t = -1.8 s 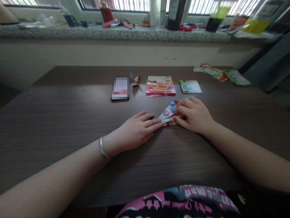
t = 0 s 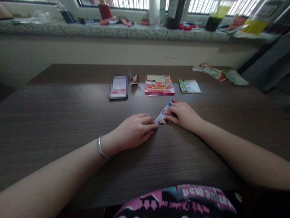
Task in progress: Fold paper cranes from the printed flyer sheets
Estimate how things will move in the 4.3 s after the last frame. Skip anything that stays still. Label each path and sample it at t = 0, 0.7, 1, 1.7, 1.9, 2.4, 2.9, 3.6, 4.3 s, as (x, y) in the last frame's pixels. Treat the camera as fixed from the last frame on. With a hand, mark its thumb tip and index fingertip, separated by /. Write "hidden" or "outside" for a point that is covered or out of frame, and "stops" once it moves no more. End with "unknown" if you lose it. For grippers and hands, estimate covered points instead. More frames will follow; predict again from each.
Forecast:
left hand: (154, 131)/(159, 128) (152, 132)/(159, 128) (153, 129)/(160, 123) (154, 131)/(157, 125) (154, 131)/(157, 125) (154, 132)/(156, 125) (151, 131)/(156, 127) (145, 129)/(152, 130) (152, 132)/(161, 125)
right hand: (165, 118)/(170, 117) (164, 122)/(166, 122) (163, 120)/(168, 119) (161, 118)/(166, 118) (161, 118)/(166, 117) (161, 118)/(166, 118) (162, 118)/(167, 118) (164, 120)/(169, 119) (166, 117)/(165, 114)

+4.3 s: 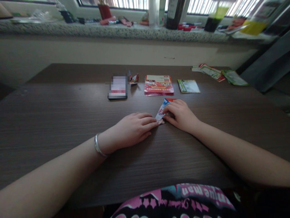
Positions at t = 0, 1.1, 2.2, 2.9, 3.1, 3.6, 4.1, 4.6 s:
left hand: (150, 131)/(160, 124) (152, 133)/(159, 124) (149, 134)/(158, 129) (149, 133)/(158, 127) (149, 133)/(160, 127) (149, 133)/(159, 127) (146, 134)/(154, 131) (142, 136)/(151, 133)
right hand: (164, 116)/(164, 114) (164, 122)/(161, 121) (166, 126)/(161, 124) (165, 127)/(159, 126) (166, 126)/(159, 125) (175, 122)/(169, 123) (182, 118)/(175, 119) (186, 117)/(179, 118)

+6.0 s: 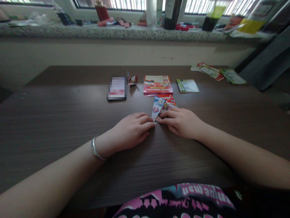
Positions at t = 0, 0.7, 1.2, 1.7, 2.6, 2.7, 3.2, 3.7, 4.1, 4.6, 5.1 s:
partly folded red printed flyer sheet: (163, 107) (163, 107) (163, 108) (162, 109) (157, 117) (157, 117) (156, 119) (157, 125) (157, 126) (159, 119) (159, 120)
left hand: (149, 132)/(156, 126) (146, 134)/(154, 129) (148, 136)/(154, 129) (147, 143)/(151, 134) (151, 136)/(155, 119) (151, 136)/(155, 119) (151, 136)/(155, 120) (147, 126)/(151, 116) (146, 123)/(151, 111) (146, 128)/(147, 122) (142, 126)/(145, 121)
right hand: (167, 125)/(158, 122) (176, 115)/(172, 116) (180, 109)/(179, 110) (172, 111)/(172, 105) (169, 117)/(163, 109) (169, 117)/(163, 109) (170, 116)/(173, 118) (169, 122)/(160, 122) (168, 128)/(161, 124) (170, 122)/(164, 115) (174, 127)/(168, 116)

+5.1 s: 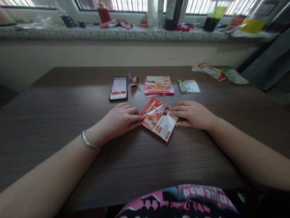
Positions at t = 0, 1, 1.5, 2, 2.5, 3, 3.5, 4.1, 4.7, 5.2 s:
partly folded red printed flyer sheet: (159, 119) (157, 111) (157, 109) (157, 110) (157, 111) (155, 106) (157, 113) (154, 111) (153, 108) (153, 109)
left hand: (141, 124)/(145, 119) (137, 120)/(134, 121) (146, 116)/(137, 119) (143, 117)/(137, 117) (140, 120)/(136, 118) (136, 112)/(136, 112) (146, 125)/(154, 123) (147, 128)/(154, 121) (154, 132)/(149, 126) (153, 131)/(150, 131)
right hand: (175, 125)/(169, 115) (176, 116)/(178, 119) (166, 115)/(175, 116) (169, 116)/(179, 116) (176, 118)/(177, 117) (175, 116)/(174, 114) (171, 122)/(167, 122) (168, 123)/(169, 123) (167, 122)/(168, 123) (167, 125)/(168, 125)

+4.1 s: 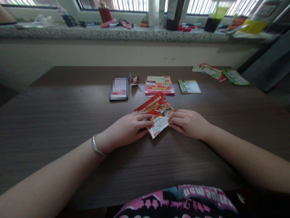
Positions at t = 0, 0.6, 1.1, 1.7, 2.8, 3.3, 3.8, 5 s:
left hand: (149, 130)/(156, 124) (156, 134)/(151, 128) (155, 133)/(152, 133) (155, 129)/(150, 131) (148, 122)/(143, 123) (147, 121)/(143, 124) (147, 121)/(143, 123) (149, 126)/(151, 119)
right hand: (170, 126)/(171, 126) (169, 125)/(170, 125) (169, 127)/(169, 127) (170, 131)/(168, 130) (169, 126)/(163, 126) (168, 126)/(162, 125) (168, 126)/(162, 124) (169, 120)/(163, 118)

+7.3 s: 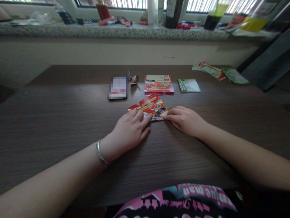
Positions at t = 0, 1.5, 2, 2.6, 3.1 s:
left hand: (150, 128)/(152, 116) (152, 132)/(158, 118) (152, 133)/(160, 119) stops
right hand: (169, 120)/(164, 119) (169, 123)/(160, 120) (170, 123)/(161, 121) (175, 120)/(170, 122) (180, 119)/(176, 123)

